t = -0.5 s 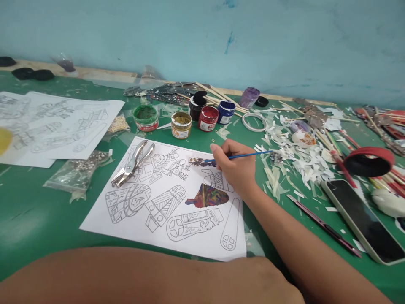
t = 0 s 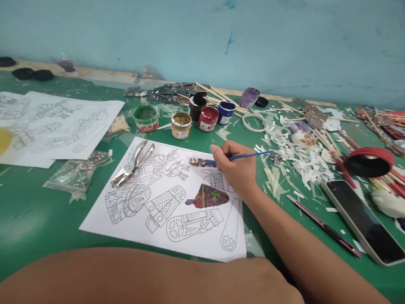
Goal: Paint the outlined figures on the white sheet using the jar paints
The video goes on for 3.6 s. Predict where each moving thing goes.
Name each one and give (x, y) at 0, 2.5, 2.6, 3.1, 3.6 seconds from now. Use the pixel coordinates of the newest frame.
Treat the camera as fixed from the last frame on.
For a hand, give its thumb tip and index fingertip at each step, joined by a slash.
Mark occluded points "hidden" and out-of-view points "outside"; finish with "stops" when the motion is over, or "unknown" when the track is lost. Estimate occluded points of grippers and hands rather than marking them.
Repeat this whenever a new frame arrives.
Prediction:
thin blue paintbrush: (236, 157) (238, 154) (238, 154) (238, 154) (245, 153)
right hand: (212, 147)/(225, 166) (213, 141)/(223, 161) (213, 141)/(224, 162) (213, 142)/(223, 163) (225, 135)/(231, 159)

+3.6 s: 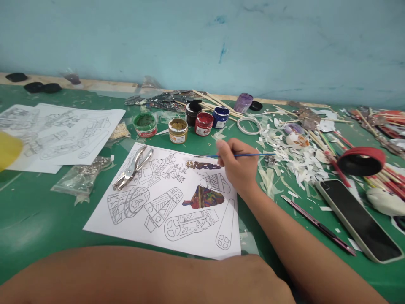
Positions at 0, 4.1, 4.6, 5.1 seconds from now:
thin blue paintbrush: (237, 155) (291, 205) (299, 217) (307, 225)
right hand: (217, 139)/(224, 162) (295, 183)/(269, 193) (312, 194)/(277, 205) (321, 202)/(284, 211)

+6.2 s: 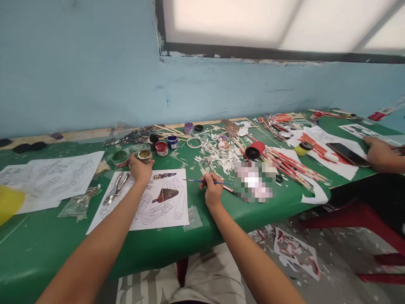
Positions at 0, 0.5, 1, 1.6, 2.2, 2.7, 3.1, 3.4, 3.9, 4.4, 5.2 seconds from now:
thin blue paintbrush: (206, 182) (204, 181) (194, 155) (200, 160) (189, 161) stops
jar of ochre-yellow paint: (145, 157) (157, 162) (158, 165) (167, 170) (169, 173) (169, 173) (169, 172) (169, 172) (169, 172) (169, 173) (166, 169)
left hand: (153, 161)/(137, 152) (165, 166)/(153, 157) (167, 168)/(156, 157) (173, 175)/(168, 163) (174, 178)/(171, 166) (174, 178)/(171, 166) (174, 178)/(171, 166) (174, 178)/(171, 165) (174, 177)/(170, 165) (174, 178)/(170, 165) (171, 174)/(166, 163)
right hand: (206, 172)/(202, 182) (208, 167)/(202, 181) (202, 142)/(191, 157) (196, 146)/(191, 163) (181, 150)/(181, 166) (179, 150)/(180, 166) (177, 150)/(179, 165) (179, 150)/(178, 164) (188, 145)/(186, 162) (188, 144)/(186, 161) (182, 149)/(182, 163)

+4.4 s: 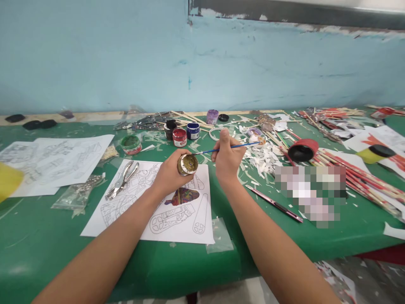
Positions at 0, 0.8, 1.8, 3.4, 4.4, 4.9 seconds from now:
thin blue paintbrush: (227, 147) (225, 150) (221, 149) (211, 155) (214, 162) (211, 163)
jar of ochre-yellow paint: (187, 165) (183, 161) (186, 164) (126, 147) (158, 156) (161, 155)
left hand: (193, 173)/(190, 156) (190, 168)/(185, 153) (192, 171)/(189, 155) (154, 146)/(129, 131) (177, 159)/(161, 147) (180, 160)/(164, 148)
right hand: (223, 126)/(215, 151) (214, 131)/(210, 154) (215, 128)/(209, 152) (215, 129)/(215, 153) (202, 148)/(206, 166) (197, 153)/(204, 168)

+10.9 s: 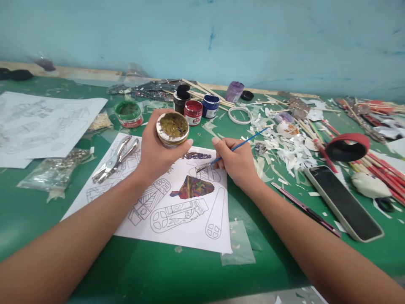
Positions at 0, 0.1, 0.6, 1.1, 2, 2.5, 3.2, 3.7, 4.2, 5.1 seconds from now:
thin blue paintbrush: (232, 149) (232, 149) (233, 149) (233, 148) (233, 149) (233, 150) (232, 150) (245, 146) (235, 159) (231, 164)
jar of ochre-yellow paint: (173, 129) (172, 128) (172, 129) (172, 129) (173, 129) (172, 129) (172, 128) (168, 136) (160, 144) (177, 131)
left hand: (196, 142)/(179, 120) (196, 142)/(179, 120) (195, 142)/(179, 119) (195, 143)/(179, 120) (196, 142)/(179, 119) (196, 143)/(180, 120) (195, 142)/(180, 120) (193, 148)/(175, 126) (188, 157)/(167, 134) (199, 143)/(182, 121)
right hand: (210, 138)/(222, 159) (210, 137)/(222, 158) (212, 135)/(222, 157) (211, 137)/(222, 158) (211, 138)/(223, 159) (213, 139)/(224, 159) (213, 141)/(224, 160) (236, 119)/(228, 150) (213, 144)/(220, 171) (208, 153)/(219, 175)

